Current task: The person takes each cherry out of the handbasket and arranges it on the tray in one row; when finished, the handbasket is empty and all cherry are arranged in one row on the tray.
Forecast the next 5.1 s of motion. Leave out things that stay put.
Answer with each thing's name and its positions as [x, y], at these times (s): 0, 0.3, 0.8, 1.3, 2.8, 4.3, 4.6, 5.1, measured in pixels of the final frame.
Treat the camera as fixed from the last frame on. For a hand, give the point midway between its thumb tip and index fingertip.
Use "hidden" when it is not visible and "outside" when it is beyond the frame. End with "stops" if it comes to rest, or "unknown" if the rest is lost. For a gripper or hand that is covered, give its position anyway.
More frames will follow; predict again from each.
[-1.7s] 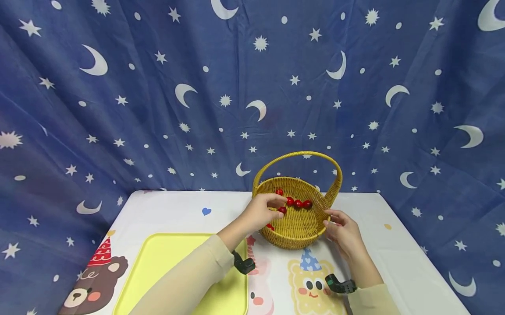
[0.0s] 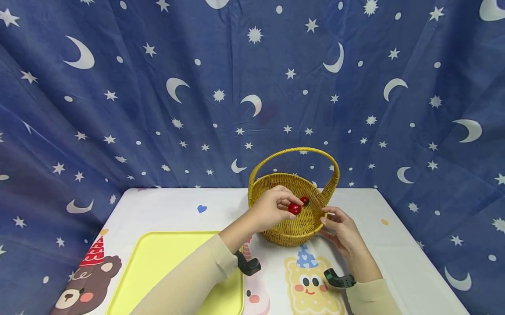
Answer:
dark red cherry: [294, 208] [270, 223] [232, 246] [234, 247] hidden [232, 247] stops
red cherry: [267, 225] [267, 225] [267, 225] [267, 225] hidden [271, 212] [240, 219] [215, 239]
left hand: [298, 211] [271, 226] [235, 250] [237, 251] [277, 219] [274, 216] [244, 222] [219, 242]

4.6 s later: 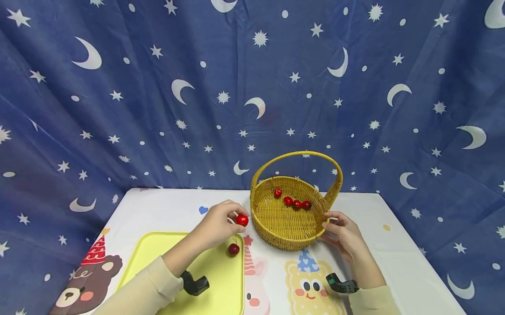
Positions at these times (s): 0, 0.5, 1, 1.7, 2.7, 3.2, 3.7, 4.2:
red cherry: [242, 220] [216, 241] [217, 248] [218, 248] hidden hidden [218, 248] [218, 248]
red cherry: [288, 201] [288, 201] [288, 201] [288, 201] [288, 201] [288, 201] [288, 202] [291, 220]
left hand: [246, 224] [220, 244] [221, 252] [223, 251] [277, 211] [292, 205] [293, 207] [294, 222]

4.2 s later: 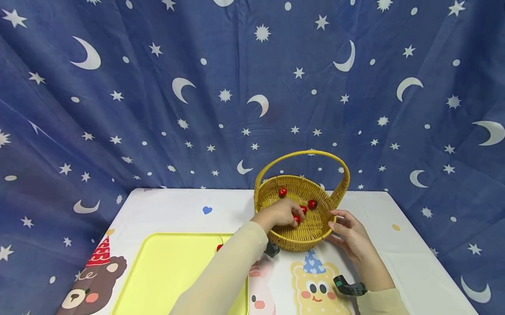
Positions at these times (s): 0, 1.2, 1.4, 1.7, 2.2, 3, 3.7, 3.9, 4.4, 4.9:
red cherry: [297, 220] [268, 205] [243, 216] [209, 234] [206, 248] stops
left hand: [299, 223] [272, 206] [245, 219] [212, 235] [209, 251] [209, 247] [266, 225] [287, 218] [302, 209] [302, 215]

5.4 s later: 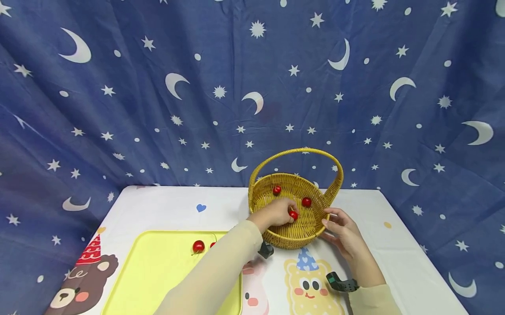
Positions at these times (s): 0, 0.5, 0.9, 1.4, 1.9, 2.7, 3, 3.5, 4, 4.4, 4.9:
red cherry: [294, 215] [282, 213] [236, 221] [184, 240] [183, 247] stops
left hand: [294, 219] [285, 216] [238, 224] [189, 242] [187, 250] [184, 241] [214, 230] [282, 214] [302, 216] [298, 221] [302, 212]

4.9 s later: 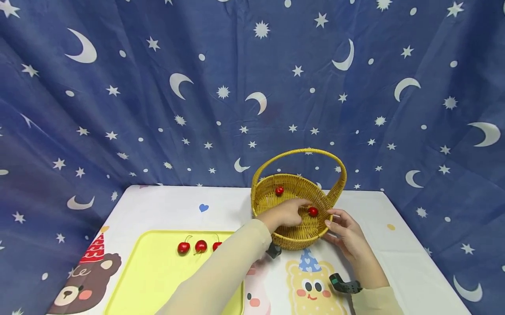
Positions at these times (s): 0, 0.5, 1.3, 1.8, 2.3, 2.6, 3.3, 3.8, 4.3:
red cherry: [313, 212] [313, 212] [305, 208] [273, 218] [205, 224] [168, 230] [166, 247] [165, 246] hidden
left hand: [305, 213] [309, 215] [307, 208] [278, 221] [210, 225] [174, 231] [172, 247] [170, 244] [197, 231]

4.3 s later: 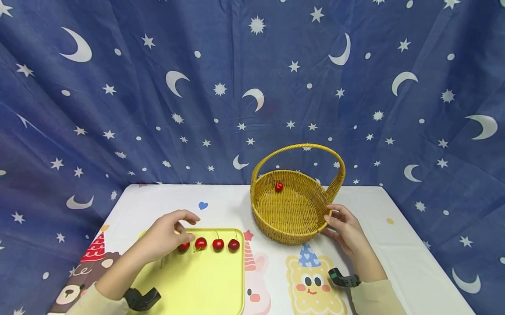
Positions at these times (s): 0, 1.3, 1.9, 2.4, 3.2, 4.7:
red cherry: [279, 186] [279, 186] [286, 191] [301, 204] [295, 213] [188, 216]
left hand: [197, 229] [290, 189] [291, 196] [296, 202] [298, 217] [193, 218]

